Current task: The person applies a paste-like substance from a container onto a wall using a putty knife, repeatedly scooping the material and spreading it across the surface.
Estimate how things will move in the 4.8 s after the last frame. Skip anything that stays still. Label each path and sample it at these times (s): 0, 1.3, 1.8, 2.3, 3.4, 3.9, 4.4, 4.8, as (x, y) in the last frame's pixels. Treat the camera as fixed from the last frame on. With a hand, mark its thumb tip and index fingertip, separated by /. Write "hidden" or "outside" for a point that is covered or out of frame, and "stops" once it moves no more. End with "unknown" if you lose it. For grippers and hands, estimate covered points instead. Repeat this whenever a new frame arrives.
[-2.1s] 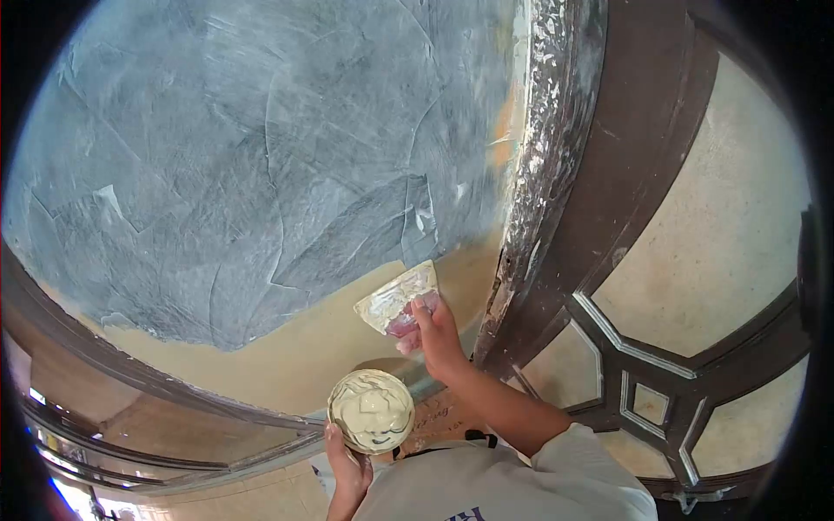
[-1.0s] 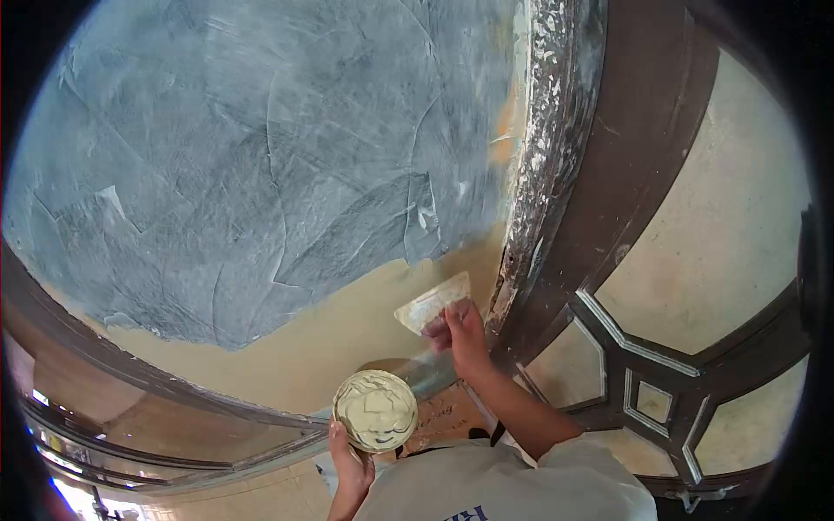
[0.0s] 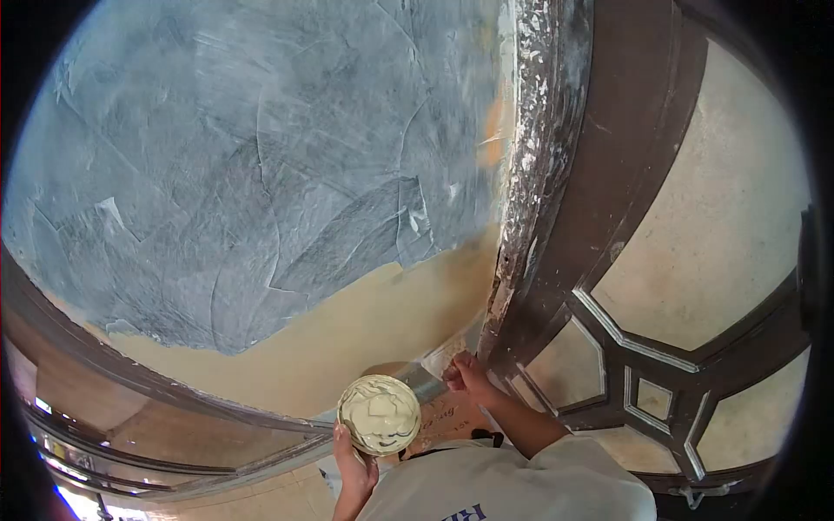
round tub of cream putty: (379, 415) (382, 418) (380, 424) (378, 424) (384, 422) (395, 423) stops
wide putty knife with reddish grip: (446, 358) (454, 365) (398, 304) (438, 365) (451, 351) (424, 293) (450, 332) (428, 284)
left hand: (342, 427)/(348, 408) (344, 430)/(350, 412) (344, 435)/(352, 418) (343, 438)/(351, 423) (347, 435)/(354, 417) (358, 436)/(365, 421) stops
right hand: (453, 359)/(452, 366) (460, 365)/(457, 371) (413, 310)/(410, 307) (446, 362)/(444, 364) (462, 352)/(460, 357) (440, 291)/(434, 297) (459, 334)/(455, 334) (435, 293)/(430, 288)

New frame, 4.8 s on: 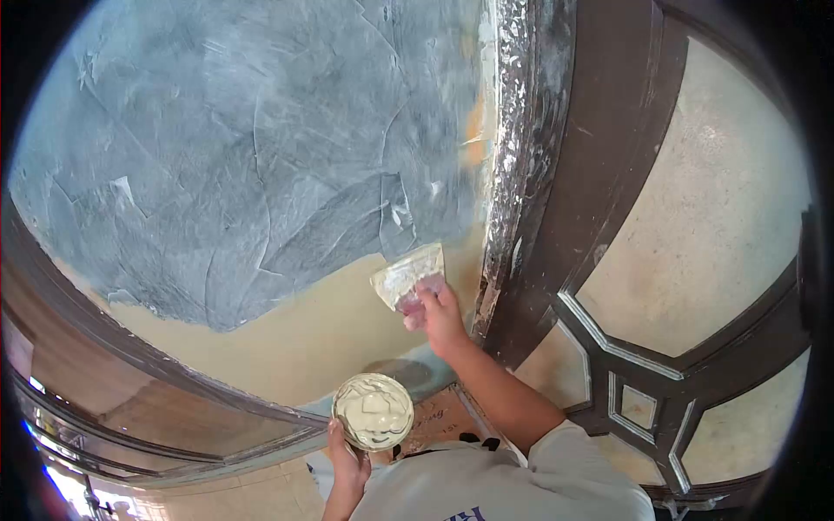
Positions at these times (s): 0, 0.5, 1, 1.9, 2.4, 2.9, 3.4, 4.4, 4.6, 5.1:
round tub of cream putty: (373, 413) (366, 410) (361, 411) (373, 407) (377, 410) (392, 407) (397, 406) (366, 399) (358, 409) (331, 404)
wide putty knife with reddish grip: (412, 279) (421, 333) (386, 298) (436, 274) (451, 348) (454, 268) (450, 296) (406, 378) (413, 359) (412, 355)
left hand: (336, 423)/(344, 409) (330, 418)/(340, 404) (326, 419)/(335, 406) (337, 415)/(345, 402) (343, 422)/(350, 408) (352, 419)/(363, 407) (358, 416)/(366, 401) (322, 403)/(330, 383) (314, 410)/(326, 392) (287, 416)/(299, 393)
right hand: (418, 287)/(415, 283) (428, 339)/(429, 335) (393, 306)/(393, 301) (445, 281)/(446, 278) (458, 348)/(457, 356) (461, 270)/(458, 272) (457, 292)/(454, 292) (414, 370)/(415, 369) (423, 355)/(424, 353) (435, 372)/(428, 360)

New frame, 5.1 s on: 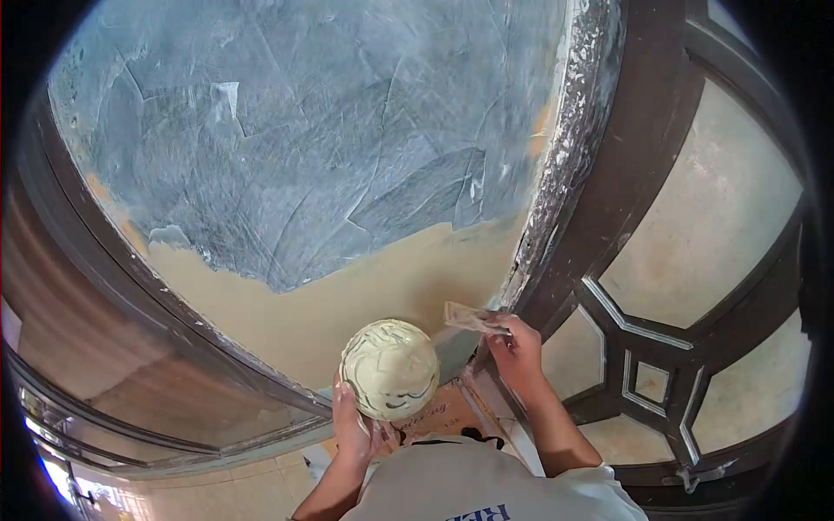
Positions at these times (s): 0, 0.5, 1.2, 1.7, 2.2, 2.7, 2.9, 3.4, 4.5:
round tub of cream putty: (390, 370) (386, 342) (397, 324) (396, 329) (417, 360) (403, 363) (399, 369) (398, 372) (404, 376)
wide putty knife with reddish grip: (473, 319) (460, 298) (441, 266) (433, 271) (501, 299) (451, 293) (436, 273) (452, 318) (436, 281)
left hand: (345, 383)/(352, 361) (347, 374)/(343, 339) (403, 384)/(361, 344) (400, 372)/(365, 339) (379, 375)/(384, 358) (369, 380)/(367, 363) (361, 385)/(361, 369) (361, 385)/(360, 369) (368, 387)/(369, 372)
right hand: (494, 335)/(489, 322) (481, 329)/(472, 312) (438, 309)/(439, 306) (432, 321)/(435, 319) (514, 301)/(514, 297) (469, 289)/(462, 294) (456, 271)/(447, 278) (464, 317)/(459, 322) (447, 283)/(447, 285)

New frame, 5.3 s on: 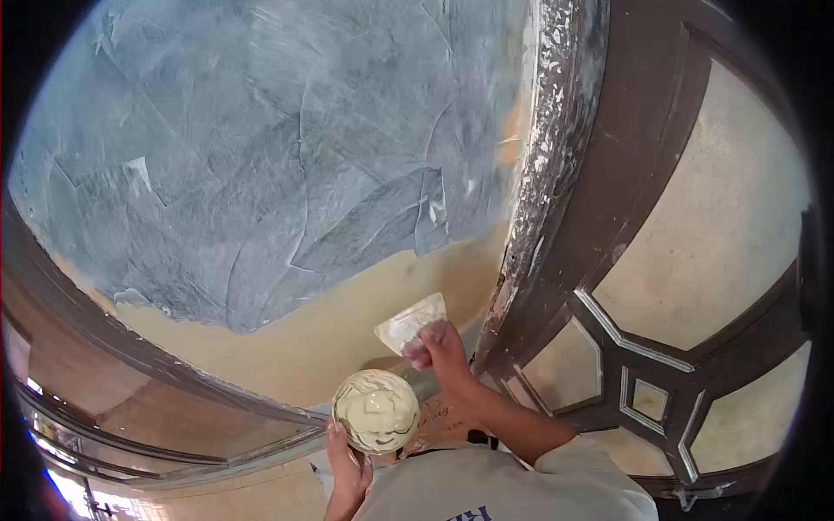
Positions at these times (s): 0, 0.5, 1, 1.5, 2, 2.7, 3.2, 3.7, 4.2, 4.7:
round tub of cream putty: (375, 412) (374, 416) (367, 419) (381, 415) (382, 417) (398, 409) (399, 406) (400, 403) (400, 403) (410, 396)
wide putty knife with reddish grip: (413, 327) (388, 297) (440, 361) (436, 276) (445, 343) (479, 260) (468, 304) (476, 299) (468, 326) (463, 314)
left hand: (339, 425)/(343, 408) (338, 430)/(341, 413) (331, 432)/(334, 414) (342, 429)/(344, 411) (345, 431)/(346, 413) (362, 421)/(363, 402) (363, 419)/(363, 403) (361, 415)/(362, 401) (365, 417)/(366, 400) (371, 412)/(372, 399)
right hand: (427, 329)/(426, 332) (398, 302)/(397, 302) (448, 361)/(447, 365) (447, 279)/(444, 278) (455, 340)/(454, 344) (489, 262)/(485, 259) (475, 299)/(473, 305) (486, 300)/(485, 304) (477, 324)/(475, 326) (469, 318)/(468, 319)

